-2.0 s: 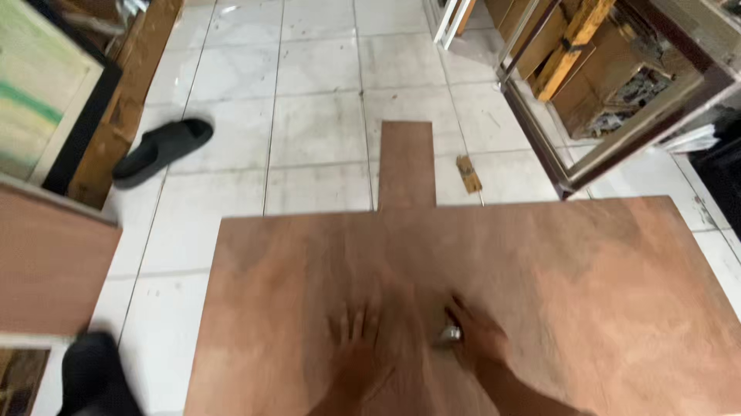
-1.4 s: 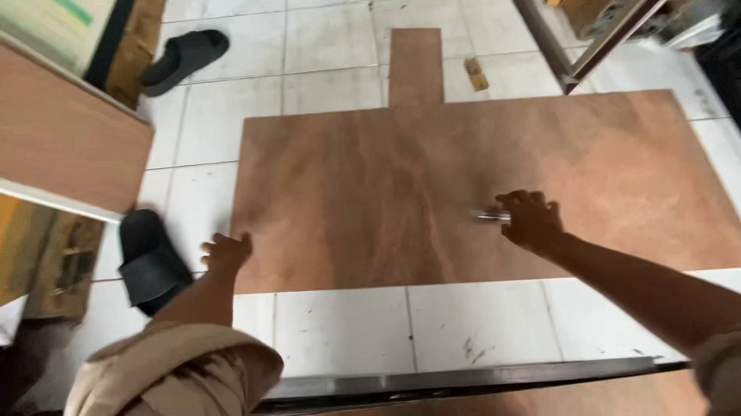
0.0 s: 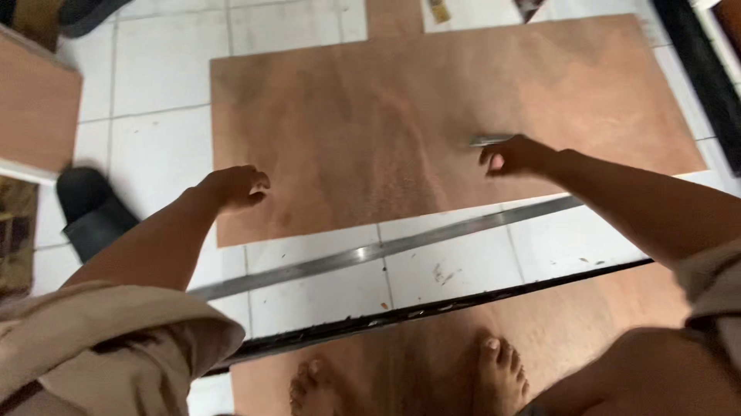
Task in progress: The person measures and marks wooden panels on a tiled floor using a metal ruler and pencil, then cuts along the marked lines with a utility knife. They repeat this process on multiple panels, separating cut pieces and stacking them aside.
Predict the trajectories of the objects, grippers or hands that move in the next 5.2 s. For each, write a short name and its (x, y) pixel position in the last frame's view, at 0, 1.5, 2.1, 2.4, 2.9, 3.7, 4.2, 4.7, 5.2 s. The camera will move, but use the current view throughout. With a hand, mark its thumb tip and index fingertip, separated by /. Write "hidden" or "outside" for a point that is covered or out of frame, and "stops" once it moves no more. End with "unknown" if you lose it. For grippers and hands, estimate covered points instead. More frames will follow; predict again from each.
long metal ruler: (382, 250) (382, 250) (400, 247) (399, 269) (346, 133) (372, 74) (431, 114) (483, 188) (456, 163)
black pencil: hidden (607, 205) (394, 251) (389, 252) (333, 111) (392, 30) (466, 77) (566, 174) (492, 185)
left hand: (262, 195)/(266, 186) (301, 153)/(307, 131) (188, 215)/(185, 194) (193, 203)/(191, 181) (310, 89)/(276, 47) (375, 96)/(376, 118) (265, 207)/(244, 213) (276, 229)/(273, 223) (234, 224)/(203, 216)
right hand: (488, 175)/(480, 160) (606, 221)/(615, 219) (408, 258)/(392, 245) (404, 262)/(400, 252) (329, 125)/(351, 136) (372, 28)/(379, 40) (442, 69)/(443, 80) (542, 166)/(548, 170) (448, 168)/(446, 146)

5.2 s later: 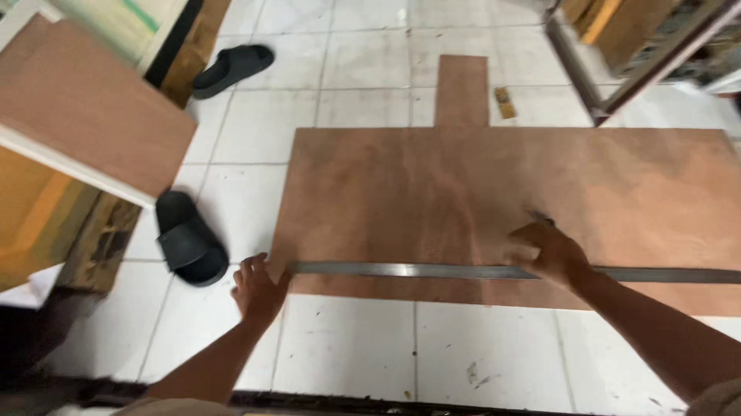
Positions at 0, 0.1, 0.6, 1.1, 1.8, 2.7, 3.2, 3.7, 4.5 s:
long metal ruler: (515, 273) (507, 274) (499, 279) (505, 278) (502, 282) (494, 280) stops
black pencil: (553, 282) (534, 282) (436, 278) (462, 270) (502, 253) (467, 251) (462, 254) stops
left hand: (291, 271)/(266, 259) (278, 273)/(260, 276) (309, 263)/(270, 275) (318, 263)/(276, 263) (314, 260)/(277, 256) stops
right hand: (505, 259)/(506, 236) (483, 288)/(475, 257) (439, 292)/(436, 271) (449, 287)/(454, 264) (488, 234)/(476, 254) (453, 240)/(446, 234) (443, 250)/(448, 271) (439, 259)/(451, 279) (442, 255)/(454, 276)

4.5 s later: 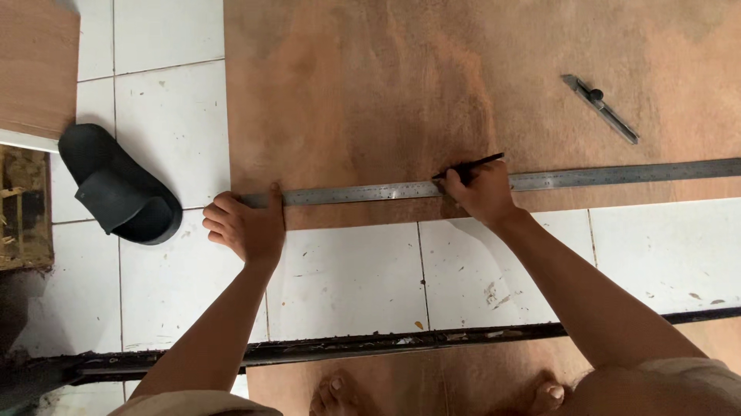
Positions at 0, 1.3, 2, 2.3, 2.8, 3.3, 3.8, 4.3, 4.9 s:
large plywood panel: (515, 98) (515, 98) (515, 98) (515, 98) (551, 134) (498, 137) stops
long metal ruler: (509, 183) (516, 182) (536, 193) (508, 159) (447, 123) (487, 93) (481, 68) (487, 69) (475, 74)
black pencil: (469, 166) (464, 169) (619, 183) (598, 181) (461, 146) (553, 81) (560, 55) (455, 43) (416, 47)
left hand: (279, 190)/(238, 200) (279, 192)/(237, 201) (334, 243)/(324, 228) (350, 251)/(331, 206) (355, 275)/(336, 244) (246, 191)/(226, 180) (229, 118)/(195, 142) (242, 122)/(201, 142) (240, 124)/(201, 142)
right hand: (444, 166)/(461, 191) (443, 172)/(464, 195) (585, 204)/(591, 187) (560, 187)/(556, 189) (445, 139)/(445, 139) (529, 96)/(519, 77) (540, 66)/(531, 51) (436, 30)/(425, 49) (391, 51)/(407, 78)

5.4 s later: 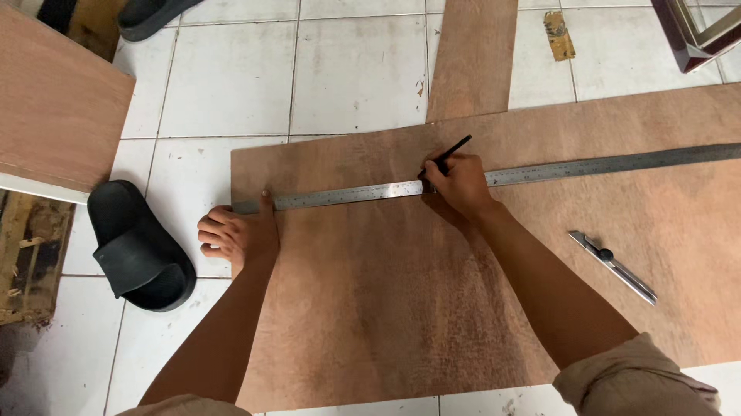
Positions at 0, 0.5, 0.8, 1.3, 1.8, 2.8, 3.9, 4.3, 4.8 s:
long metal ruler: (498, 178) (499, 177) (501, 178) (521, 193) (416, 241) (424, 202) stops
black pencil: (445, 156) (445, 157) (549, 148) (614, 239) (442, 352) (470, 414) stops
left hand: (270, 197)/(229, 214) (268, 197)/(229, 212) (273, 200)/(231, 212) (381, 308)/(365, 262) (388, 305)/(368, 264) (422, 208)/(416, 165) (425, 220)/(420, 173) (422, 218)/(419, 174) (422, 225)/(417, 175)
right hand: (427, 160)/(440, 183) (424, 159)/(438, 184) (544, 145)/(538, 138) (564, 227)/(576, 221) (428, 331)/(428, 283) outside/(445, 380) outside/(447, 375) outside/(445, 373) outside/(444, 384)

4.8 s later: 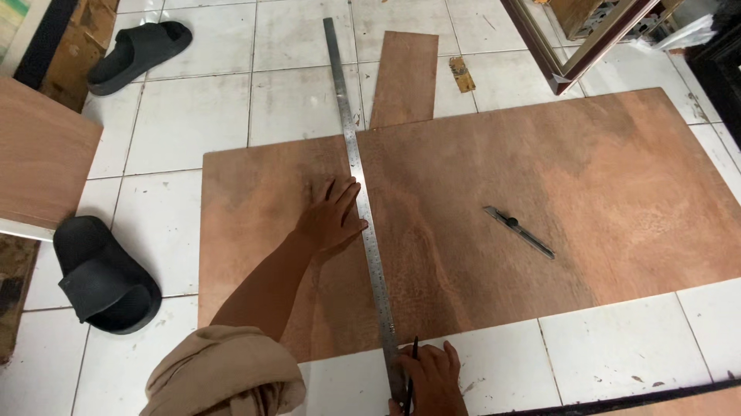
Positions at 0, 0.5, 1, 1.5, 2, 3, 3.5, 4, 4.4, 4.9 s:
long metal ruler: (362, 202) (363, 203) (363, 214) (362, 214) (363, 211) (361, 187) (352, 175) (355, 179) (353, 171) (354, 168)
black pencil: (411, 376) (410, 380) (407, 381) (404, 381) (431, 338) (450, 290) stops
metal utility knife: (519, 231) (519, 231) (519, 231) (519, 231) (519, 231) (442, 173) (367, 144) (366, 148) (365, 162) (372, 181)
left hand: (365, 224)/(357, 184) (366, 222)/(358, 183) (367, 236)/(358, 184) (367, 241)/(357, 183) (365, 241)/(352, 187) (370, 222)/(352, 170) (365, 217)/(350, 167) (361, 218)/(351, 166) (359, 212)/(349, 161) (362, 216)/(351, 167)
right hand: (395, 406)/(397, 360) (390, 410)/(396, 358) (388, 404)/(394, 357) (386, 405)/(390, 357) (435, 340)/(418, 326) (429, 158)/(426, 164) (348, 138)/(364, 145) (351, 144)/(363, 150) (348, 149)/(358, 163) (353, 165)/(367, 182)

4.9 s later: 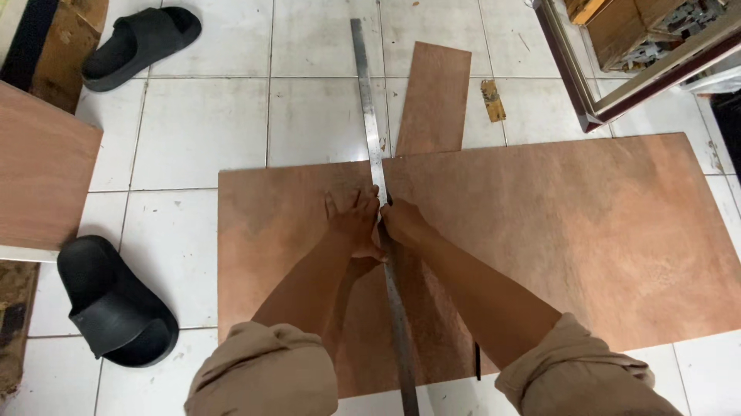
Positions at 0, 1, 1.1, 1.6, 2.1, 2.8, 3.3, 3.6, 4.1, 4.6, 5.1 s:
long metal ruler: (382, 208) (382, 214) (385, 216) (383, 224) (385, 229) (385, 237) (385, 249) (382, 248) (370, 247) stops
metal utility knife: (389, 203) (392, 227) (396, 240) (392, 247) (396, 256) (400, 288) (408, 359) (413, 411) (470, 392) (430, 302) (388, 175)
left hand: (390, 262)/(377, 205) (389, 268)/(380, 212) (390, 269)/(381, 214) (381, 260)/(379, 244) (399, 298)/(385, 235) (399, 332)/(391, 270) (398, 333)/(389, 271) (396, 332)/(385, 270) (382, 351)/(382, 299) (364, 308)/(354, 270) (366, 284)/(357, 243)
right hand: (379, 202)/(388, 213) (383, 228)/(388, 247) (385, 235)/(392, 254) (383, 256)/(388, 267) (380, 280)/(392, 269) (392, 281)/(396, 298) (399, 352)/(405, 373) (404, 411)/outside (461, 381)/(454, 392) (416, 298)/(429, 289) (383, 177)/(392, 190)

